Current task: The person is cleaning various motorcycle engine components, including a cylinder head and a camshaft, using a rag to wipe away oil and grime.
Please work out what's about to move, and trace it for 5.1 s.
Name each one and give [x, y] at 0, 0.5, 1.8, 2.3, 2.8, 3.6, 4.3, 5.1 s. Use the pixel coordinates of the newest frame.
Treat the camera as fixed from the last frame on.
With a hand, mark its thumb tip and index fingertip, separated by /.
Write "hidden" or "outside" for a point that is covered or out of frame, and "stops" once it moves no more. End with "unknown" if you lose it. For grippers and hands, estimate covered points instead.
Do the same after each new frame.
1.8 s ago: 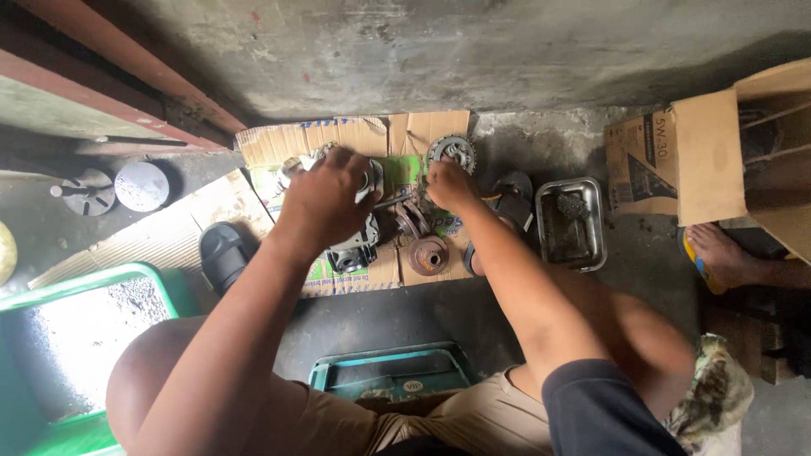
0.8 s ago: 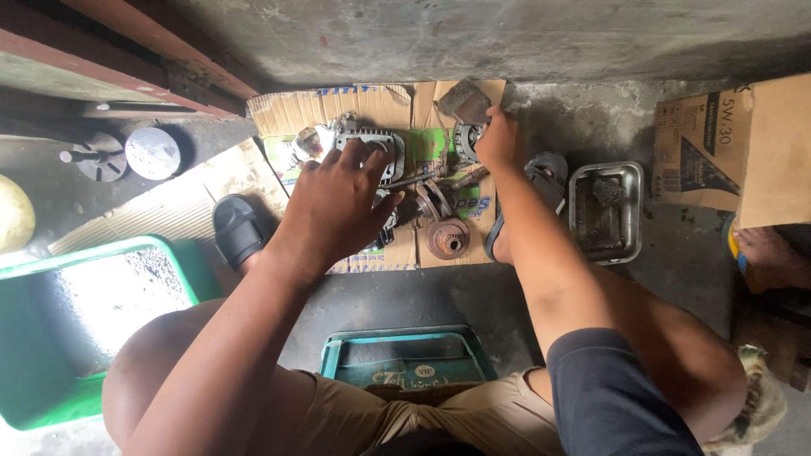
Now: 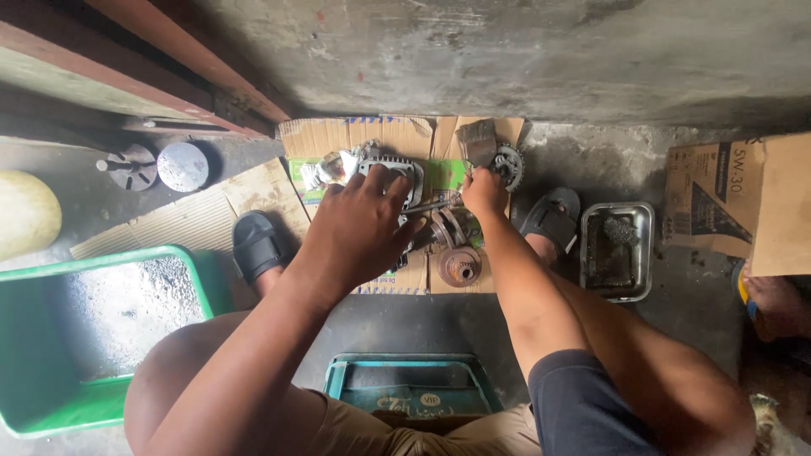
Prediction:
metal gear shift shaft with spring and lever arm: [433, 204] [446, 204] [425, 294] [382, 232] [383, 219] [282, 201] [264, 170] [293, 191]
small stained beige-green rag: hidden hidden [542, 308] [547, 231] [426, 208] [332, 201] [353, 157] outside
brown sandpaper piece: [478, 139] [450, 162] [450, 162] [450, 162] [450, 162] [450, 162] [450, 162] hidden
left hand: [417, 222]/[408, 184] [410, 216]/[400, 179] [424, 259]/[443, 221] [412, 241]/[421, 223] [381, 231]/[402, 203] [281, 184]/[319, 215] [258, 165]/[312, 181] [290, 171]/[326, 190]
right hand: [467, 179]/[471, 182] [476, 198]/[481, 205] [492, 241]/[491, 235] [563, 183]/[592, 127] [456, 229]/[468, 159] [390, 179]/[386, 171] [375, 163]/[375, 160] [440, 204]/[468, 186]

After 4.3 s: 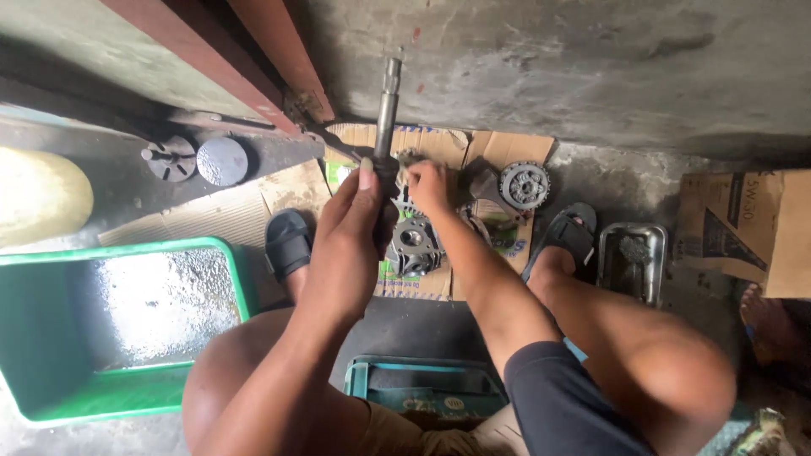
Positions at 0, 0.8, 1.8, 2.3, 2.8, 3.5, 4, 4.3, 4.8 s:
metal gear shift shaft with spring and lever arm: [381, 175] [396, 184] [479, 222] [485, 229] [500, 243] [513, 254] [496, 246] [502, 242] [503, 254]
small stained beige-green rag: [409, 167] outside hidden hidden hidden hidden hidden hidden hidden
left hand: [367, 170]/[403, 188] [387, 178]/[413, 197] [479, 217]/[475, 214] [481, 232]/[485, 222] [499, 242]/[519, 267] [493, 242]/[501, 298] [478, 247]/[503, 261] [486, 248]/[499, 223] [474, 244]/[492, 307]
right hand: [409, 174]/[408, 171] [525, 215]/[552, 201] [558, 233]/[556, 219] [508, 218]/[542, 177] [555, 239]/[527, 233] [547, 219]/[537, 248] [514, 238]/[527, 246] [532, 214]/[538, 250] [596, 237]/[560, 244]

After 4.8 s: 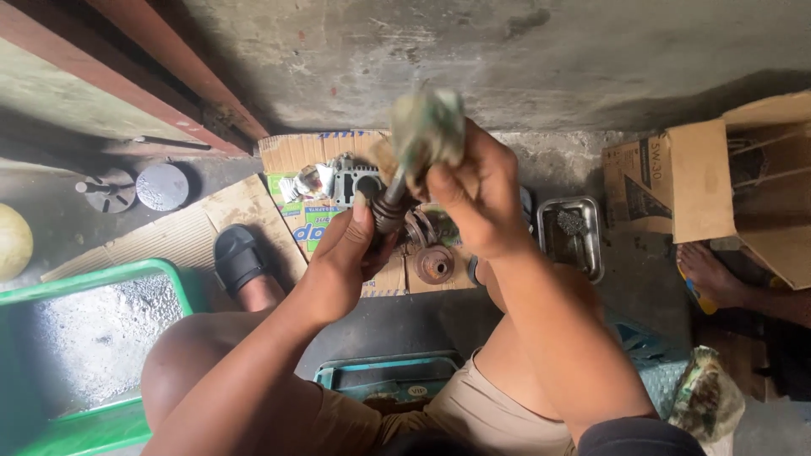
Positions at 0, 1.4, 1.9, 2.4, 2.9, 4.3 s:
metal gear shift shaft with spring and lever arm: [388, 209] [432, 267] [428, 208] [450, 245] [410, 212] [401, 200]
small stained beige-green rag: [427, 133] [505, 262] [467, 181] [516, 237] [549, 106] [390, 185]
left hand: [356, 201]/[389, 260] [429, 238]/[426, 295] [435, 225]/[420, 214] [443, 235]/[444, 271] [398, 215]/[393, 262] [394, 226]/[420, 229]
right hand: [428, 167]/[413, 183] [524, 171]/[532, 226] [521, 103]/[506, 144] [518, 162]/[525, 209] [608, 99]/[576, 76] [423, 162]/[416, 175]

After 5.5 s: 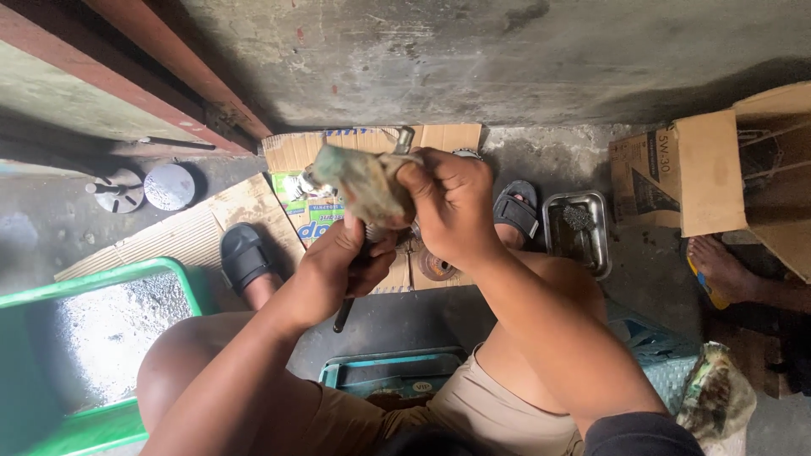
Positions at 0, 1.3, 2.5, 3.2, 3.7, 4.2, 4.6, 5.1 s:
metal gear shift shaft with spring and lever arm: [374, 228] [402, 200] [387, 185] [398, 201] [383, 190] [407, 207] [395, 204] [377, 194]
small stained beige-green rag: [367, 181] [428, 143] [458, 106] [463, 147] [424, 166] [455, 198] [452, 192] [440, 164]
left hand: [356, 210]/[376, 260] [381, 192]/[403, 241] [394, 203]/[370, 200] [410, 217]/[378, 195] [394, 203]/[358, 197] [424, 226]/[379, 219] [410, 225]/[367, 222] [390, 211]/[357, 212]
right hand: [399, 157]/[402, 193] [445, 131]/[442, 147] [457, 143]/[464, 149] [489, 103]/[483, 172] [477, 195]/[427, 146] [417, 202]/[440, 192] [439, 223]/[427, 162] [399, 188]/[404, 183]

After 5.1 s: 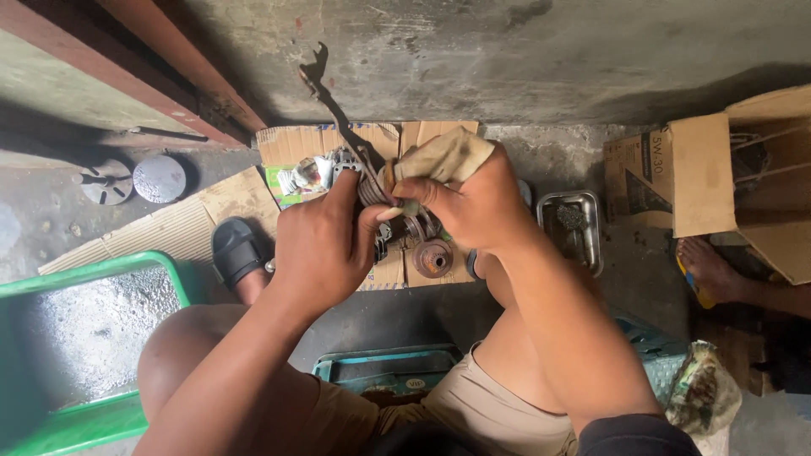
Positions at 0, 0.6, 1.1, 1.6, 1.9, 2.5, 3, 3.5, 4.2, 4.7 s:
metal gear shift shaft with spring and lever arm: [375, 190] [379, 228] [371, 197] [363, 197] [376, 223] [381, 204] [367, 178] [383, 234] [368, 182] [385, 178]
small stained beige-green rag: [440, 161] [433, 185] [430, 166] [426, 167] [425, 177] [434, 164] [428, 149] [441, 187] [423, 139] [464, 114]
left hand: [389, 208]/[354, 208] [363, 204]/[370, 266] [389, 220]/[357, 201] [382, 216]/[364, 199] [358, 206]/[366, 264] [378, 205]/[394, 216] [392, 199]/[360, 189] [366, 222]/[378, 273] [370, 183]/[386, 199] [402, 198]/[370, 192]
right hand: [398, 184]/[403, 179] [392, 219]/[397, 216] [390, 187]/[400, 196] [378, 179]/[400, 193] [381, 209]/[401, 211] [386, 189]/[403, 184] [383, 172]/[403, 194] [397, 230]/[392, 227] [389, 152]/[402, 185] [418, 112]/[410, 148]

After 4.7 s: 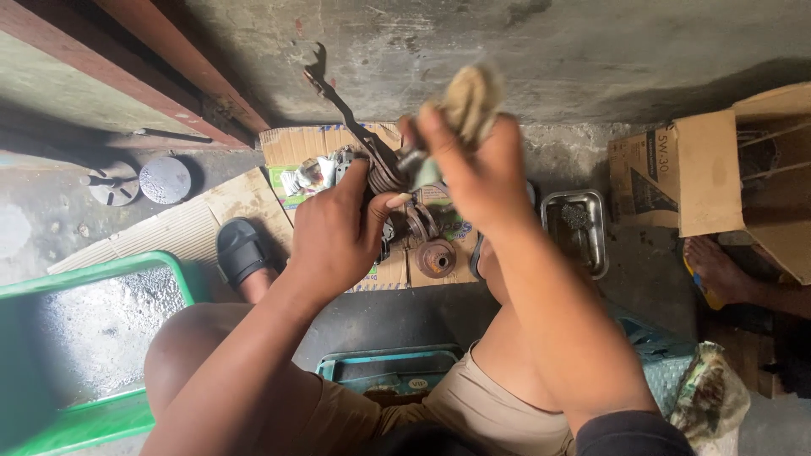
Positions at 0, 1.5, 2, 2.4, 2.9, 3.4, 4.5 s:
metal gear shift shaft with spring and lever arm: [384, 176] [349, 178] [316, 164] [298, 138] [314, 132] [306, 140] [325, 145]
small stained beige-green rag: [461, 111] [374, 136] [343, 118] [325, 93] [349, 104] [345, 124] [345, 117]
left hand: [401, 196]/[369, 191] [339, 160]/[350, 223] [297, 136]/[336, 135] [288, 116]/[312, 116] [304, 132]/[328, 97] [299, 127]/[328, 102] [315, 131]/[336, 140]
right hand: [414, 110]/[408, 146] [382, 183]/[381, 156] [358, 160]/[349, 145] [331, 162]/[329, 122] [359, 146]/[338, 157] [340, 150]/[336, 139] [345, 169]/[339, 146]

